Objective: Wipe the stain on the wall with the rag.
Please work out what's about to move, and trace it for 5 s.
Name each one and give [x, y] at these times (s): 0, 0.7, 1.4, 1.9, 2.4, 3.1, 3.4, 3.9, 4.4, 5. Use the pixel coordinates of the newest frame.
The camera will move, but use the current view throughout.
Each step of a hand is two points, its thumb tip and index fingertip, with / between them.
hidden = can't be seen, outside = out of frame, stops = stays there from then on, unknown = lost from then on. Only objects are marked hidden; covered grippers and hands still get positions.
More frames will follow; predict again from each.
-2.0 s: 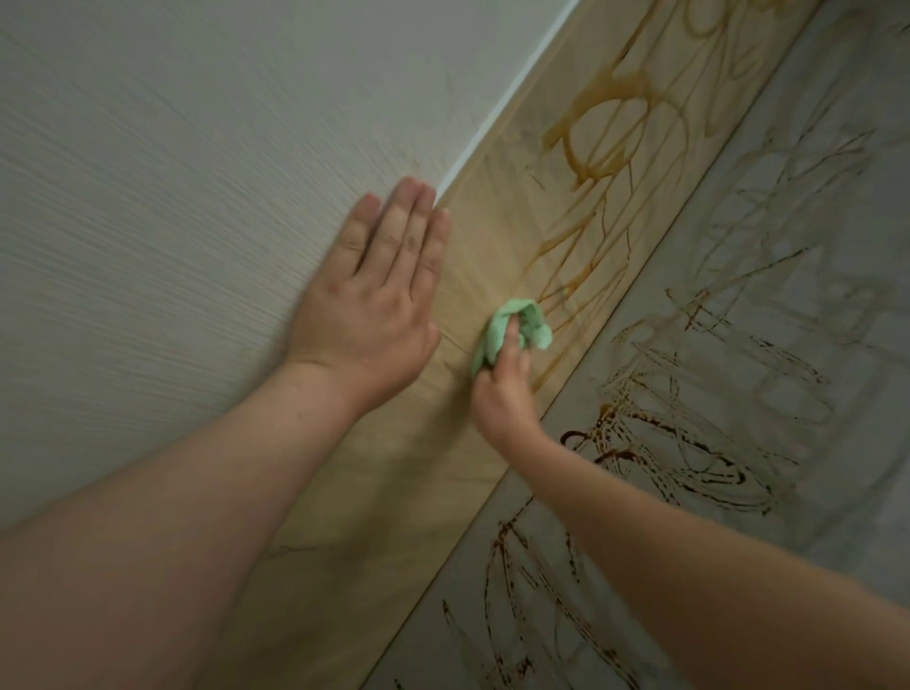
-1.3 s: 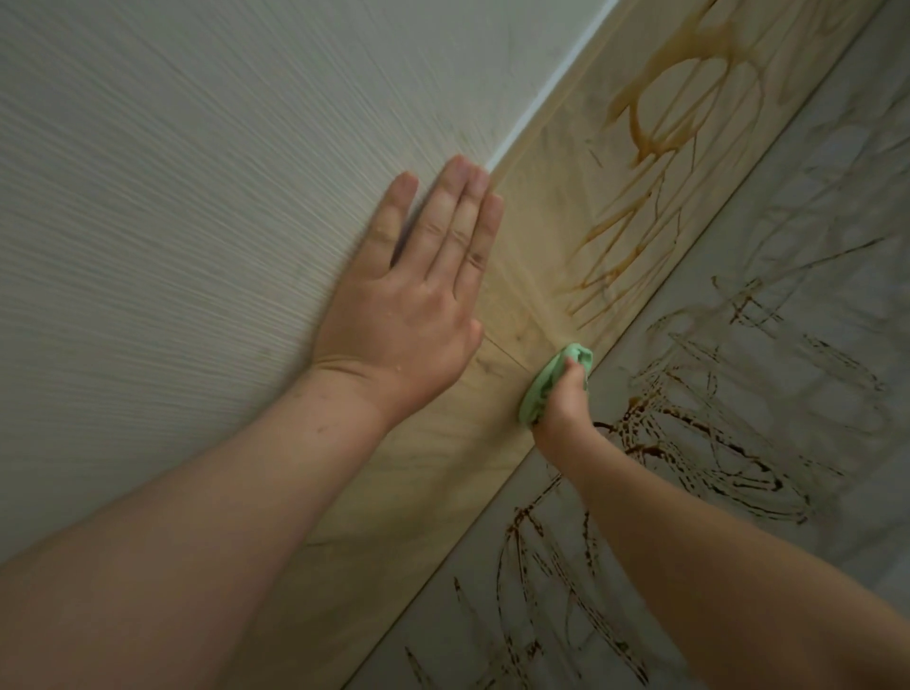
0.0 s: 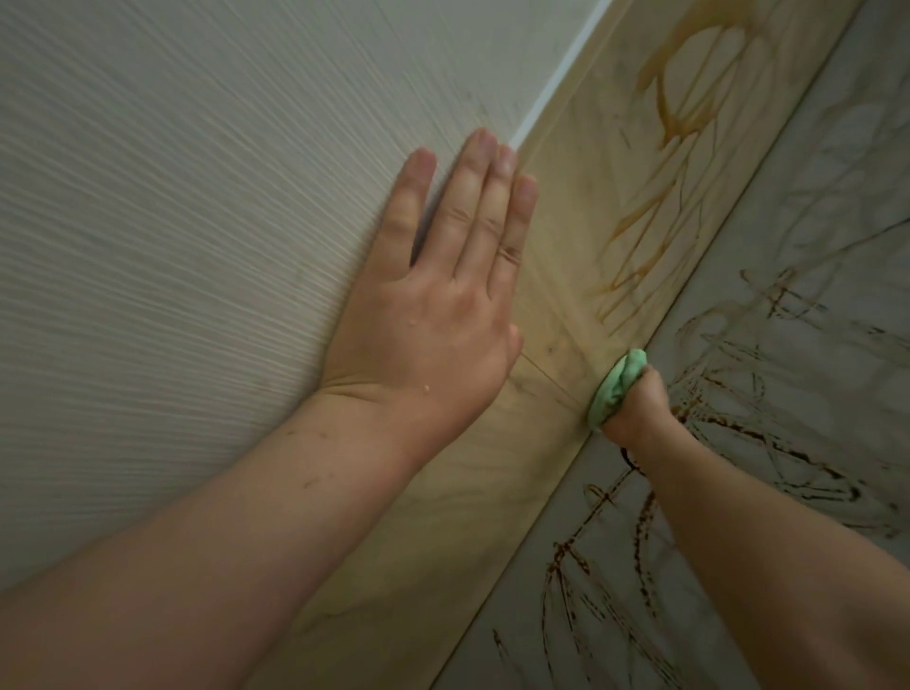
light green rag: [617, 386] [622, 208] [637, 358] [647, 142] [697, 118] [722, 4] [700, 191] [696, 206] [680, 295] [733, 84]
left hand: [535, 294]/[530, 149] [539, 293]/[541, 139] [519, 277]/[523, 160] [506, 299]/[519, 159] [665, 35]/outside [664, 33]/outside [656, 34]/outside outside [724, 27]/outside [688, 35]/outside
right hand: [634, 364]/[606, 373] [592, 247]/[615, 191] [647, 328]/[639, 343] [624, 179]/[637, 116] [668, 135]/[681, 91] [673, 72]/outside [688, 177]/[702, 162] [691, 220]/[700, 184] [684, 264]/[656, 276] [745, 64]/[728, 76]

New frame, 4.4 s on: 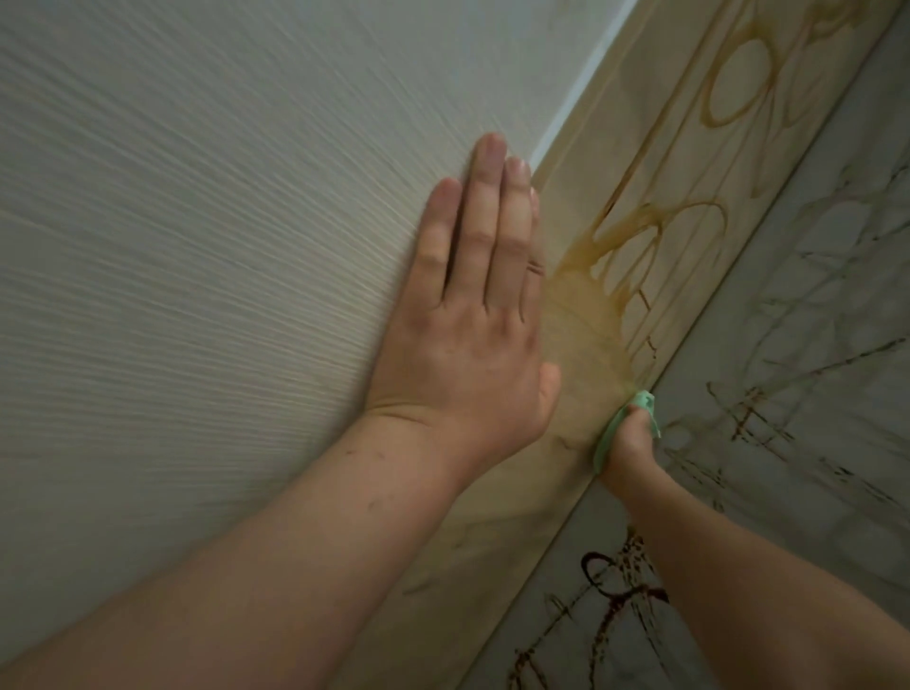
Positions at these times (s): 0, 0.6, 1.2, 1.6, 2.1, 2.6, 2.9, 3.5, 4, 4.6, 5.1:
light green rag: [626, 425] [631, 290] [661, 294] [659, 334] [778, 381] [881, 266] [904, 238] [869, 299] [874, 304] [861, 259] outside
left hand: [563, 330]/[517, 158] [529, 333]/[508, 161] [525, 321]/[510, 162] [538, 319]/[505, 165] [655, 366]/[635, 292] [728, 254]/[774, 261] [786, 194]/[882, 180] [765, 194]/[834, 201] [710, 242]/[827, 230] [752, 288]/[769, 255] outside/[893, 279]
right hand: [628, 396]/[606, 397] [635, 285]/[634, 269] [654, 279]/[673, 260] [678, 297]/[663, 292] [788, 293]/[730, 347] outside outside outside outside outside outside

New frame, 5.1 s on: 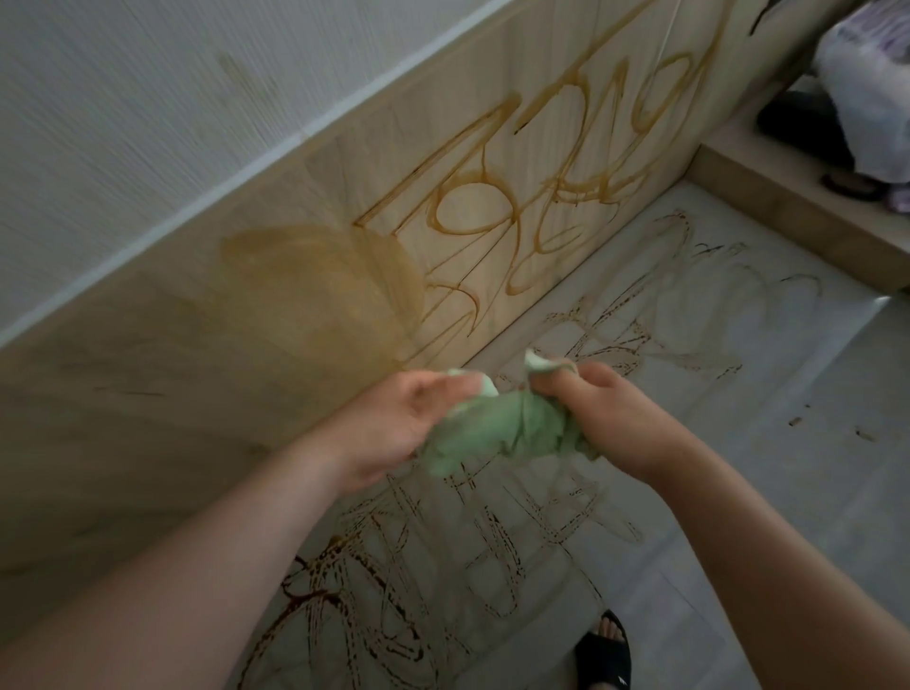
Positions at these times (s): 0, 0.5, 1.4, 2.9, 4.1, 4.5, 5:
light green rag: [505, 423] [442, 413] [467, 420] [413, 364] [472, 331] [477, 223] [500, 206]
left hand: [489, 377]/[483, 392] [432, 390]/[439, 401] [404, 411]/[391, 412] [333, 203]/[368, 76] [335, 231]/[362, 86] [321, 217]/[359, 89] [323, 218]/[358, 92]
right hand: [531, 378]/[535, 407] [601, 392]/[593, 376] [506, 384]/[448, 398] [426, 338]/[439, 354] [494, 294]/[461, 323] [462, 219]/[497, 222] [479, 195]/[510, 214]

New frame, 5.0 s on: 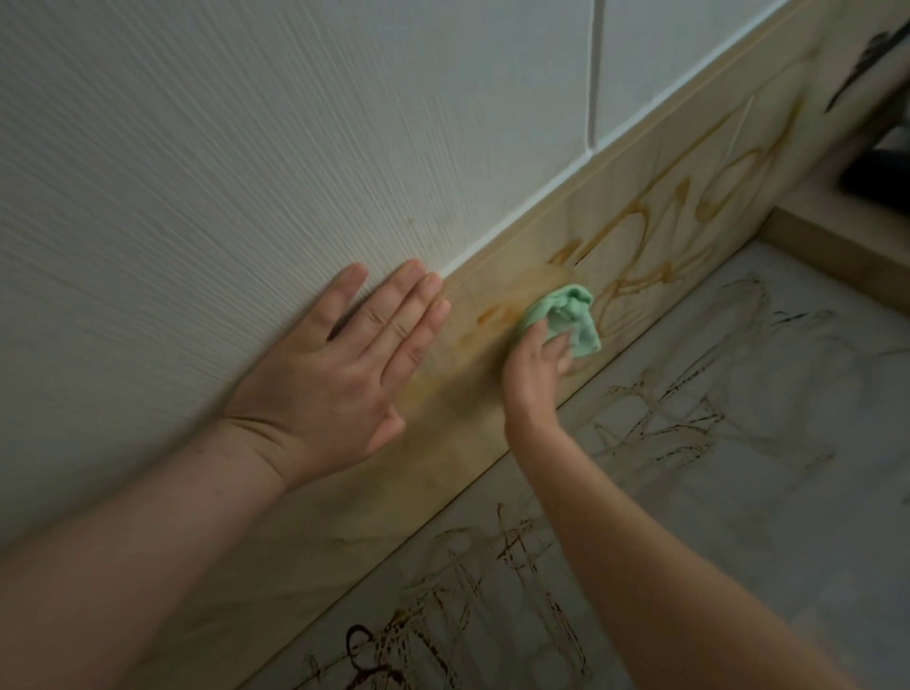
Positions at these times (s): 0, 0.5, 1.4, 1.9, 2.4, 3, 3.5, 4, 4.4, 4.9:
light green rag: [563, 319] [502, 340] [633, 255] [623, 279] [579, 382] [646, 270] [676, 230] [671, 209] [707, 195] [793, 123]
left hand: [404, 379]/[436, 281] [418, 378]/[451, 277] [630, 185]/[673, 98] [634, 191]/[676, 92] [631, 187]/[675, 91] [619, 189]/[672, 101] [631, 188]/[684, 101] [603, 200]/[651, 127] [742, 118]/[760, 45] [816, 39]/outside
right hand: [543, 315]/[573, 321] [454, 347]/[523, 305] [620, 244]/[648, 233] [616, 273]/[633, 274] [605, 355]/[580, 379] [644, 258]/[642, 275] [671, 225]/[681, 240] [657, 208]/[680, 204] [695, 183]/[706, 194] [783, 113]/[785, 131]

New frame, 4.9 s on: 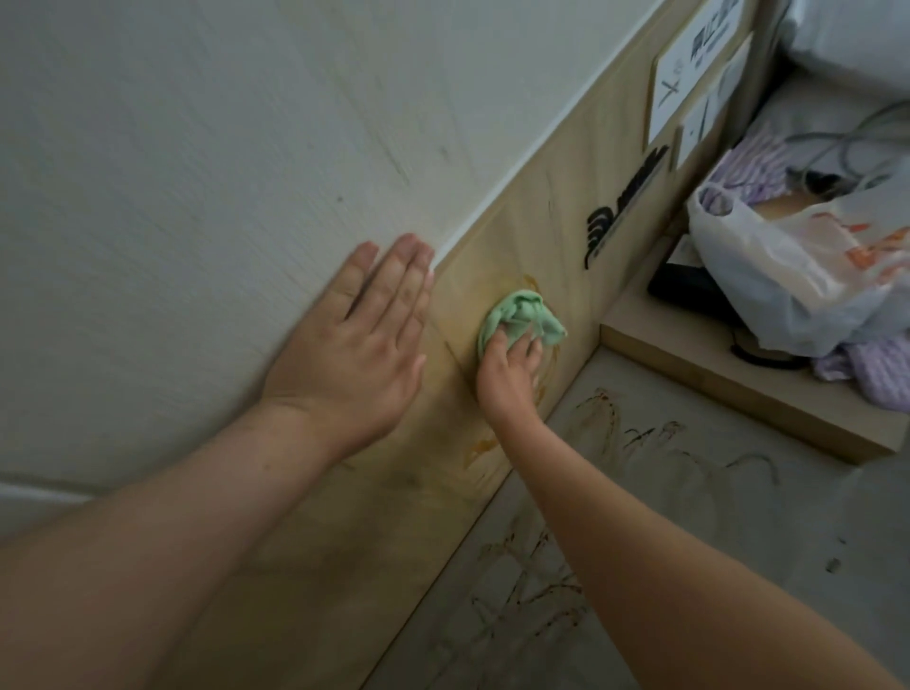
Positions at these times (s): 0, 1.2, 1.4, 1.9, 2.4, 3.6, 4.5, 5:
light green rag: [520, 323] [556, 327] [566, 338] [499, 457] [468, 459] [466, 411] outside outside
left hand: [430, 339]/[423, 249] [438, 318]/[426, 230] [435, 324]/[423, 238] [437, 328]/[426, 242] [443, 330]/[427, 240] [429, 334]/[418, 250] outside unknown
right hand: [499, 326]/[525, 321] [554, 324]/[568, 329] [567, 334]/[574, 345] [514, 424]/[488, 443] [466, 439]/[477, 454] [448, 419]/[471, 401] outside outside

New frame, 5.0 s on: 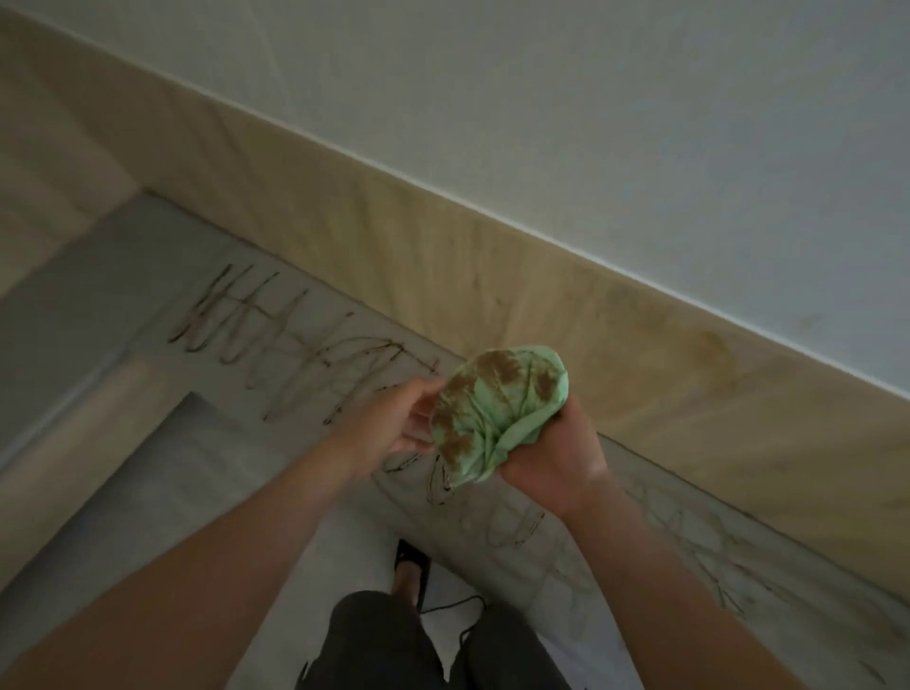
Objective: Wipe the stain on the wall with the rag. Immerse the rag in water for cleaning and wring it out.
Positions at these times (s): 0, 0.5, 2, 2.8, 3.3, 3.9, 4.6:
light green rag: [496, 410] [378, 547] outside outside outside outside outside
left hand: [438, 383]/[453, 408] [291, 545]/[306, 562] outside outside outside outside outside
right hand: [540, 377]/[480, 379] [422, 484]/[369, 506] outside outside outside outside outside

